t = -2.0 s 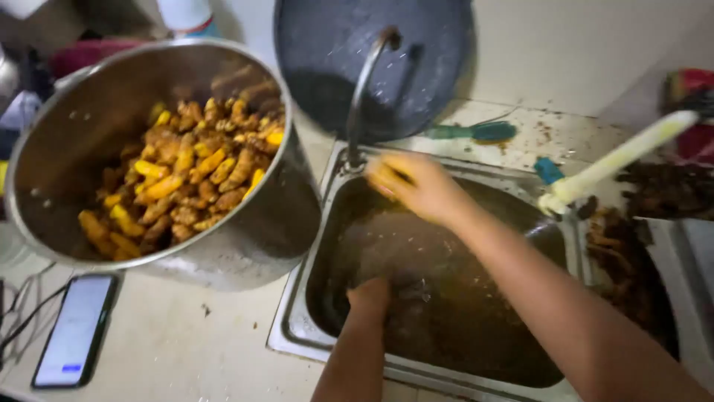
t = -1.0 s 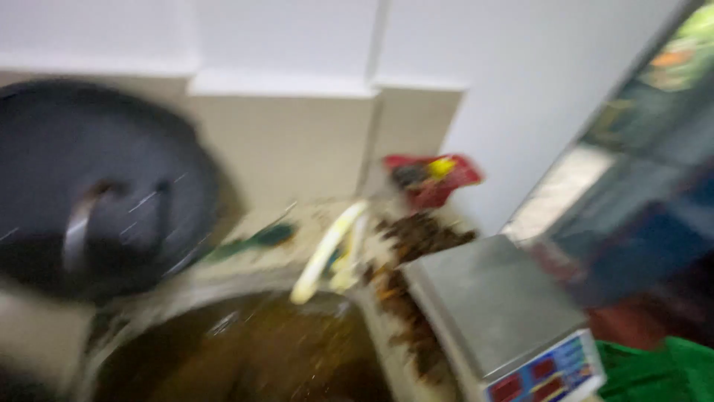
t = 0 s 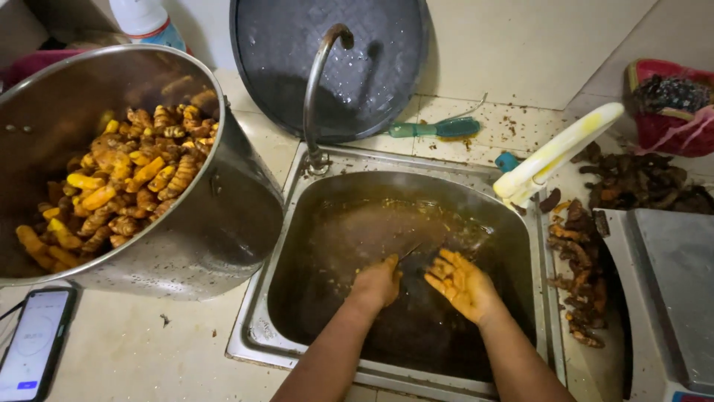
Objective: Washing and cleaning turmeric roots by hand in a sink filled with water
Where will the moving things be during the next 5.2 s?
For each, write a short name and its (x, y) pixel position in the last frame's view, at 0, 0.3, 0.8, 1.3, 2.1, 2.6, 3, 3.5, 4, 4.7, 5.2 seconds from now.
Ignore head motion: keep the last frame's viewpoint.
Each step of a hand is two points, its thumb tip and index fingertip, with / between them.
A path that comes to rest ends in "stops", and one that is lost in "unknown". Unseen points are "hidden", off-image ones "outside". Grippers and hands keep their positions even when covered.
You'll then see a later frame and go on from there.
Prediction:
knobby turmeric root: hidden hidden (428, 310) (420, 293) (432, 285) (434, 272) (427, 276) stops
left hand: (401, 273)/(395, 260) (390, 271)/(387, 262) (392, 266)/(389, 262) (416, 275)/(409, 264) (396, 286)/(396, 280) (414, 272)/(411, 251) (401, 274)/(410, 253) (400, 276)/(409, 251) (388, 270)/(393, 249) (399, 271)/(403, 252) (387, 282)/(391, 267)
right hand: (451, 255)/(442, 251) (428, 299)/(433, 295) (431, 268)/(407, 292) (430, 280)/(416, 274) (426, 290)/(425, 281) (433, 264)/(428, 253) (431, 269)/(422, 262) (429, 271)/(424, 263) (425, 274)/(418, 272) (422, 276)/(420, 268) (419, 286)/(423, 273)

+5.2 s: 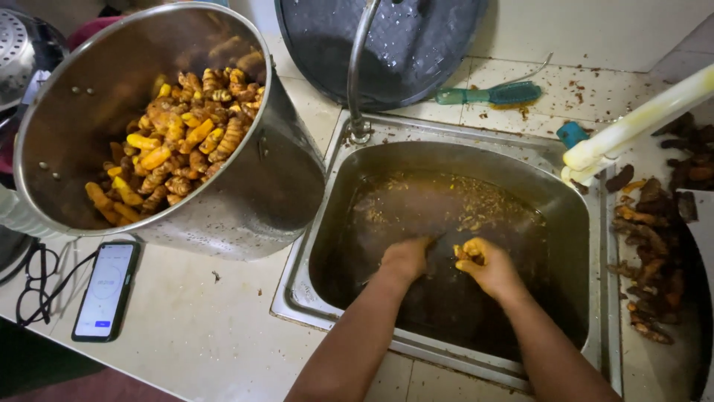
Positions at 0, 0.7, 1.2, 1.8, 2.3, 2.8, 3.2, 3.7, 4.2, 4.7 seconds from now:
small dark-handled knife: (434, 240) (460, 245) (456, 241) (447, 235) (459, 231) (462, 241) (440, 229) (457, 236) (464, 233) (459, 242)
knobby turmeric root: (464, 256) (473, 257) (469, 254) (467, 248) (467, 244) (475, 244) (476, 242) (468, 250) (473, 253) (470, 257)
left hand: (424, 257)/(429, 243) (443, 263)/(460, 242) (458, 249)/(450, 232) (448, 238)/(447, 229) (458, 239)/(456, 234) (470, 251)/(467, 231) (438, 234)/(439, 226) (460, 251)/(454, 239) (457, 260)/(456, 226) (452, 263)/(452, 235)
right hand: (457, 264)/(462, 251) (465, 255)/(465, 249) (467, 257)/(466, 248) (465, 251)/(467, 243) (465, 247)/(466, 237) (472, 247)/(474, 240) (475, 245)/(476, 237) (468, 250)/(469, 241) (473, 246)/(471, 235) (467, 249)/(464, 241)

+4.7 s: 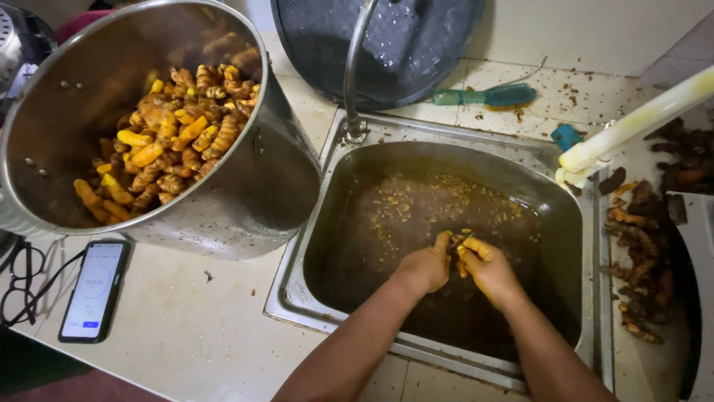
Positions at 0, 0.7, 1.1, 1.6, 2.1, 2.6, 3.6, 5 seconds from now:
small dark-handled knife: (452, 242) (451, 244) (454, 246) (459, 245) (451, 244) (437, 254) (458, 235) (436, 238)
knobby turmeric root: (463, 257) (463, 261) (466, 264) (469, 264) (466, 261) (470, 267) (465, 259) (449, 253)
left hand: (445, 263)/(446, 235) (443, 258)/(449, 234) (446, 262)/(447, 237) (458, 245)/(447, 239) (441, 264)/(443, 239) (429, 261)/(426, 252) (445, 252)/(449, 234) (445, 268)/(451, 252)
right hand: (460, 249)/(457, 241) (459, 254)/(456, 246) (464, 252)/(459, 245) (465, 250)/(461, 246) (465, 254)/(462, 246) (465, 258)/(463, 255) (466, 252)/(458, 248) (467, 241)/(460, 240)

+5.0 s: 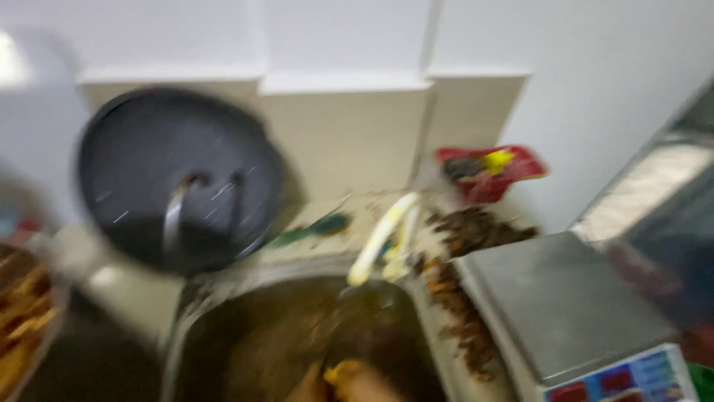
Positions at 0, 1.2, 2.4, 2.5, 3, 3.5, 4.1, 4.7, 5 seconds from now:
small dark-handled knife: (325, 363) (326, 357) hidden hidden (333, 358) (339, 354) (336, 347) (330, 346) (328, 354)
knobby turmeric root: (337, 375) (349, 367) (357, 370) (358, 368) (354, 370) (356, 370) (355, 370) (349, 371) (345, 371)
left hand: (342, 392)/(344, 371) (328, 374)/(313, 349) (304, 399)/(283, 365) outside/(313, 397) (332, 374)/(332, 359) (340, 379)/(330, 351) (337, 363)/(331, 347) (331, 361)/(327, 352) (338, 372)/(322, 361)
right hand: (349, 355)/(343, 356) (347, 360)/(340, 359) (355, 362)/(344, 363) (355, 359)/(346, 363) (348, 355)/(348, 362) (354, 353)/(348, 359) (347, 354)/(352, 367) (345, 356)/(342, 363) (343, 360)/(339, 367)

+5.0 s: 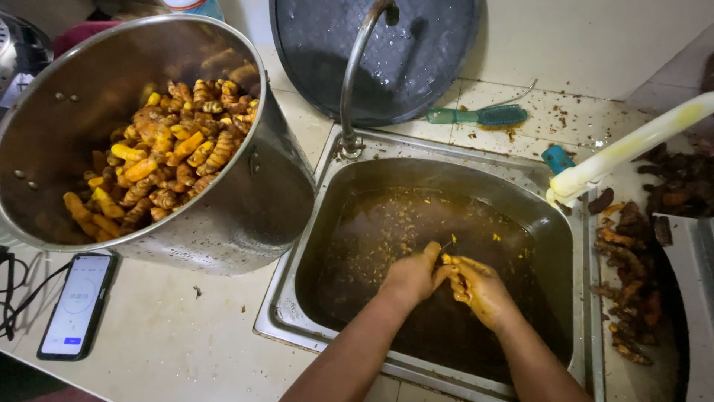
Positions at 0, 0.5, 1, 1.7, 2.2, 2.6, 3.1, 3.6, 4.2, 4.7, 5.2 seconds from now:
small dark-handled knife: (443, 250) (447, 248) (446, 250) (448, 256) (455, 264) (445, 251) (450, 255) (450, 259) (453, 260) (450, 260) (450, 247)
knobby turmeric root: (453, 271) (461, 269) (459, 268) (461, 270) (464, 272) (466, 262) (463, 267) (462, 268) (467, 273) (462, 270) (460, 264)
left hand: (449, 270)/(434, 254) (457, 270)/(436, 256) (452, 263)/(439, 252) (452, 270)/(440, 257) (453, 281)/(448, 269) (457, 264)/(432, 251) (455, 268)/(442, 258) (454, 269)/(441, 262) (459, 272)/(447, 260) (455, 272)/(441, 259) (458, 269)/(436, 249)
right hand: (455, 261)/(448, 266) (462, 255)/(454, 255) (463, 264)/(454, 251) (462, 269)/(458, 252) (465, 271)/(458, 256) (468, 262)/(459, 241) (466, 271)/(459, 253) (464, 270)/(459, 252) (462, 268)/(455, 250) (460, 266)/(447, 248) (466, 269)/(455, 253)

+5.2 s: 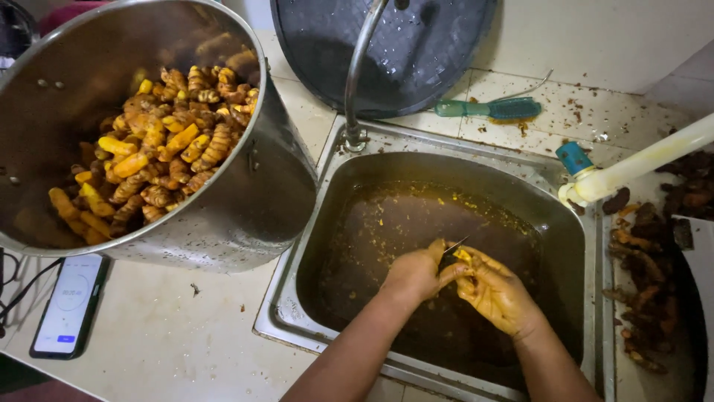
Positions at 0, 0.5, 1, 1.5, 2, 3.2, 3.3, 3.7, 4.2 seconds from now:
small dark-handled knife: (456, 245) (456, 250) (456, 255) (448, 246) (441, 232) hidden hidden hidden (408, 216)
knobby turmeric root: (465, 262) (466, 269) (466, 263) (463, 261) (464, 256) (232, 79) (111, 51) hidden hidden
left hand: (464, 268)/(441, 246) (464, 266)/(455, 260) (455, 274)/(452, 244) (447, 253)/(428, 244) (438, 250)/(432, 237) (407, 272)/(409, 265) (404, 268)/(404, 262) (401, 232)/(384, 222) (396, 246)/(396, 228)
right hand: (472, 267)/(461, 251) (471, 261)/(457, 247) (472, 258)/(458, 242) (469, 262)/(456, 246) (467, 262)/(461, 241) (213, 90)/(217, 63) (157, 45)/outside (450, 194)/(444, 190) (433, 304)/(414, 283)

